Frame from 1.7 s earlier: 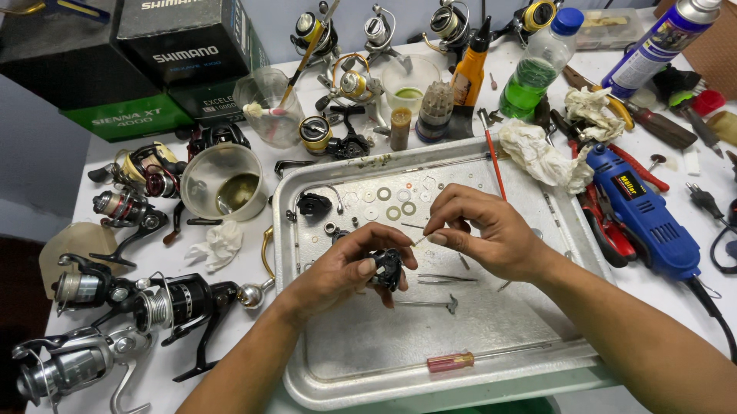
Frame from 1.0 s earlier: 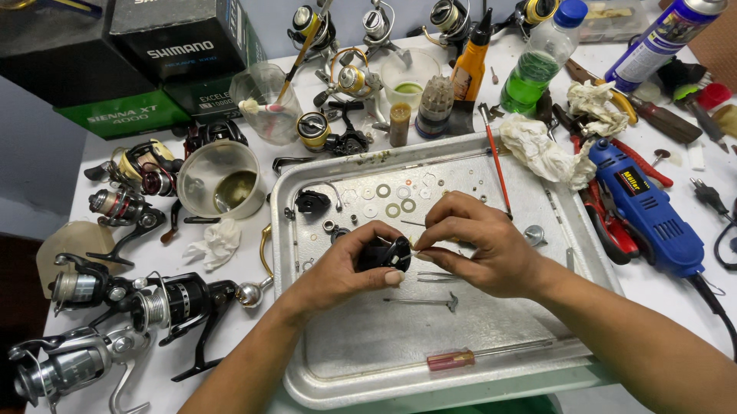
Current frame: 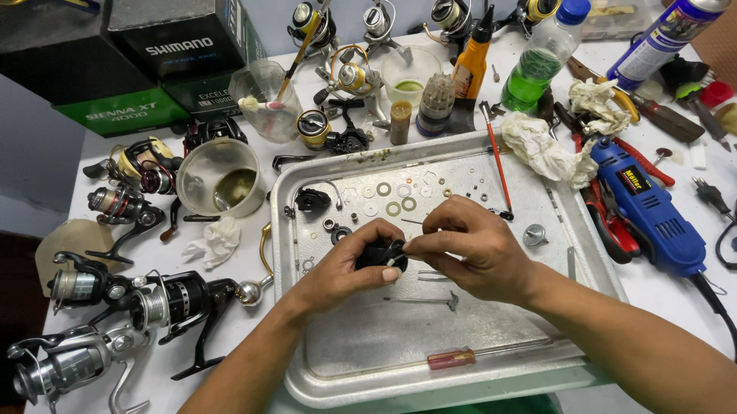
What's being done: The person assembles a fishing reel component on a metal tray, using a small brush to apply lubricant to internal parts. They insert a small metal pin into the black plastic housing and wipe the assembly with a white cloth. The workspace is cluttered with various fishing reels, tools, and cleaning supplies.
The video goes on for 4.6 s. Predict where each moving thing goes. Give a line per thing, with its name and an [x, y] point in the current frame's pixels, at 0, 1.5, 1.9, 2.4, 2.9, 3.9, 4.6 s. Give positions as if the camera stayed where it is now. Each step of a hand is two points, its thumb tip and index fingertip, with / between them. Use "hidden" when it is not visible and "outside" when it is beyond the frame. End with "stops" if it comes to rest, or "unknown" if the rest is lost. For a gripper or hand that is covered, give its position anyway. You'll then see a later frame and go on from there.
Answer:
black plastic reel housing: [383, 256] [358, 228] stops
thin red-handled brush: [496, 160] [496, 160] [496, 160] [492, 161] [521, 121] [410, 39] [431, 234]
left hand: [397, 277]/[404, 250] [357, 240]/[370, 216] [352, 238]/[368, 214] [355, 238]/[373, 212] [359, 243]/[373, 217] [361, 242]/[370, 215] [370, 242]/[377, 213]
right hand: [415, 246]/[409, 249] [506, 138]/[504, 129] [506, 153]/[505, 142] [503, 166]/[486, 159] [505, 116]/[499, 103] [432, 46]/[432, 45] [442, 229]/[425, 221]

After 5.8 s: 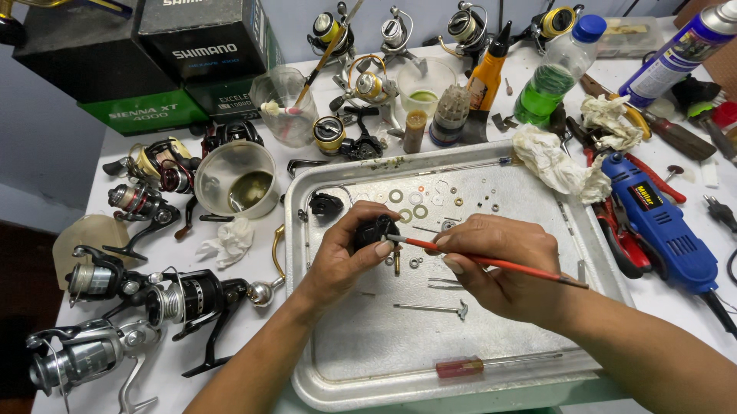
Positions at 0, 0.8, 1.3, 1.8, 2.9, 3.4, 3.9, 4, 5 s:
thin red-handled brush: [486, 261] [487, 258] [487, 255] [498, 252] [492, 254] [496, 258] [494, 267] [500, 264] [572, 210]
left hand: [387, 244]/[393, 214] [392, 247]/[395, 216] [393, 250]/[396, 218] [397, 250]/[400, 219] [398, 255]/[400, 220] [397, 255]/[399, 221] [396, 254]/[400, 222] [395, 253]/[399, 221] [381, 241]/[387, 214]
right hand: [449, 255]/[441, 250] [451, 248]/[441, 246] [453, 246]/[442, 244] [462, 242]/[448, 241] [456, 245]/[445, 243] [457, 248]/[447, 246] [459, 257]/[447, 252] [461, 255]/[448, 251] [537, 205]/[508, 190]

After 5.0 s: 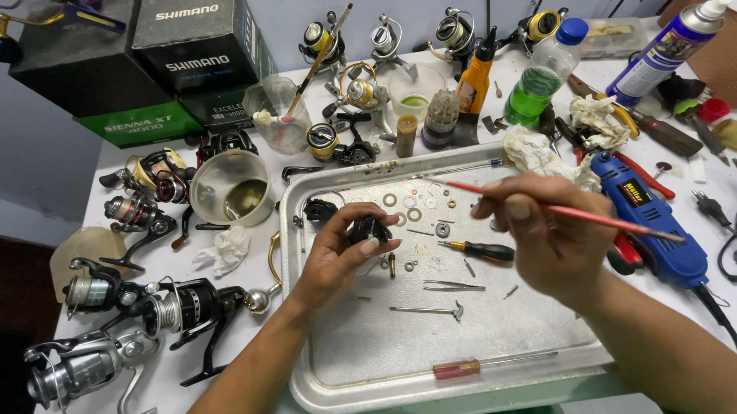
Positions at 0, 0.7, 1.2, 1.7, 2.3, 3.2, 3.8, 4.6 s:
black plastic reel housing: [368, 231] [357, 225] [348, 218] [351, 221] [388, 264] [378, 256] [376, 272] [370, 267]
thin red-handled brush: [550, 208] [502, 171] [490, 176] stops
small metal pin: [446, 221] [446, 221] [446, 221] [446, 221] [446, 221] [446, 221] [395, 240] [387, 237]
left hand: [373, 245]/[379, 217] [355, 238]/[353, 206] [335, 220]/[340, 199] [340, 218]/[361, 197] [412, 291]/[407, 252] [361, 243]/[399, 244] [388, 241]/[402, 240] [381, 237]/[390, 250]
right hand: [519, 205]/[493, 191] [510, 186]/[492, 172] [473, 205]/[475, 197] [463, 228]/[460, 218] [465, 218]/[467, 209] [453, 215]/[458, 214] [401, 240]/[402, 237] [394, 232]/[394, 229]

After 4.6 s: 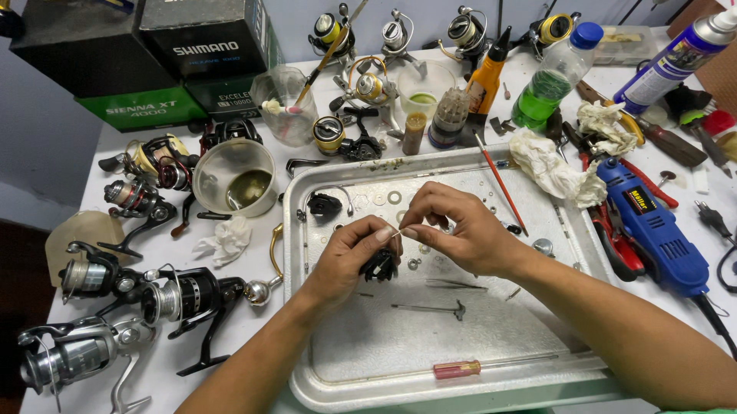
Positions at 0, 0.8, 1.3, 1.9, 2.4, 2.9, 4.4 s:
tiny metal bushing: hidden hidden hidden hidden [434, 214] [426, 221] [415, 231]
right hand: [404, 229]/[403, 226] [409, 232]/[410, 230] [438, 201]/[440, 192] [439, 223]/[443, 217] [436, 213]/[437, 207] [433, 218]/[434, 210] [420, 237]/[425, 221]

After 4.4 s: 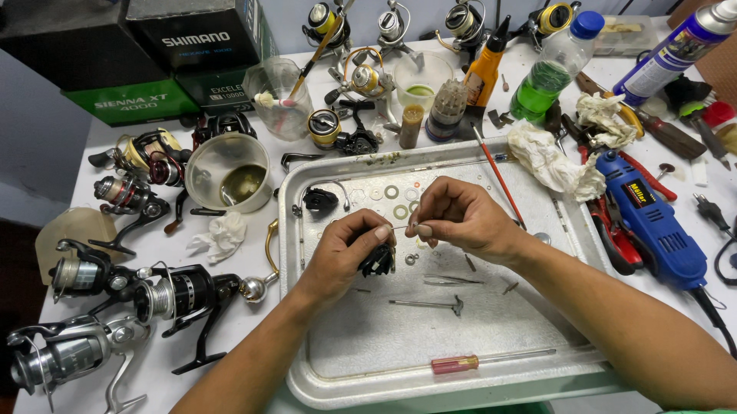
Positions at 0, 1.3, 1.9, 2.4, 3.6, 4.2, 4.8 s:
right hand: [417, 232]/[422, 216] [412, 234]/[410, 214] [409, 233]/[406, 219] [408, 231]/[401, 224] [404, 235]/[405, 232] stops

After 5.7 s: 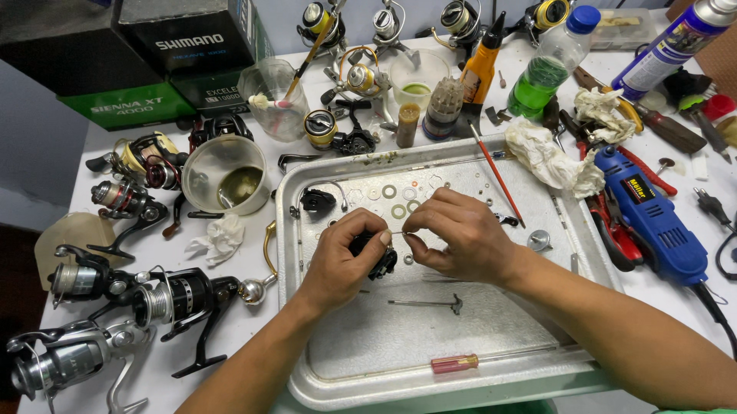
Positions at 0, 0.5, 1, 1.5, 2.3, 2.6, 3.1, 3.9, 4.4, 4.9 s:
black plastic reel housing: [379, 259] [380, 258] [378, 262] [380, 264] [381, 267] [378, 270] [377, 273] [380, 259] [379, 268] [380, 270]
left hand: [388, 232]/[388, 243] [389, 231]/[389, 241] [390, 233]/[397, 240] [392, 236]/[397, 243] [396, 240]/[400, 247] [394, 239]/[401, 247] [395, 244]/[398, 248] [385, 233]/[396, 227] [396, 241]/[397, 236] [401, 246]/[404, 240]

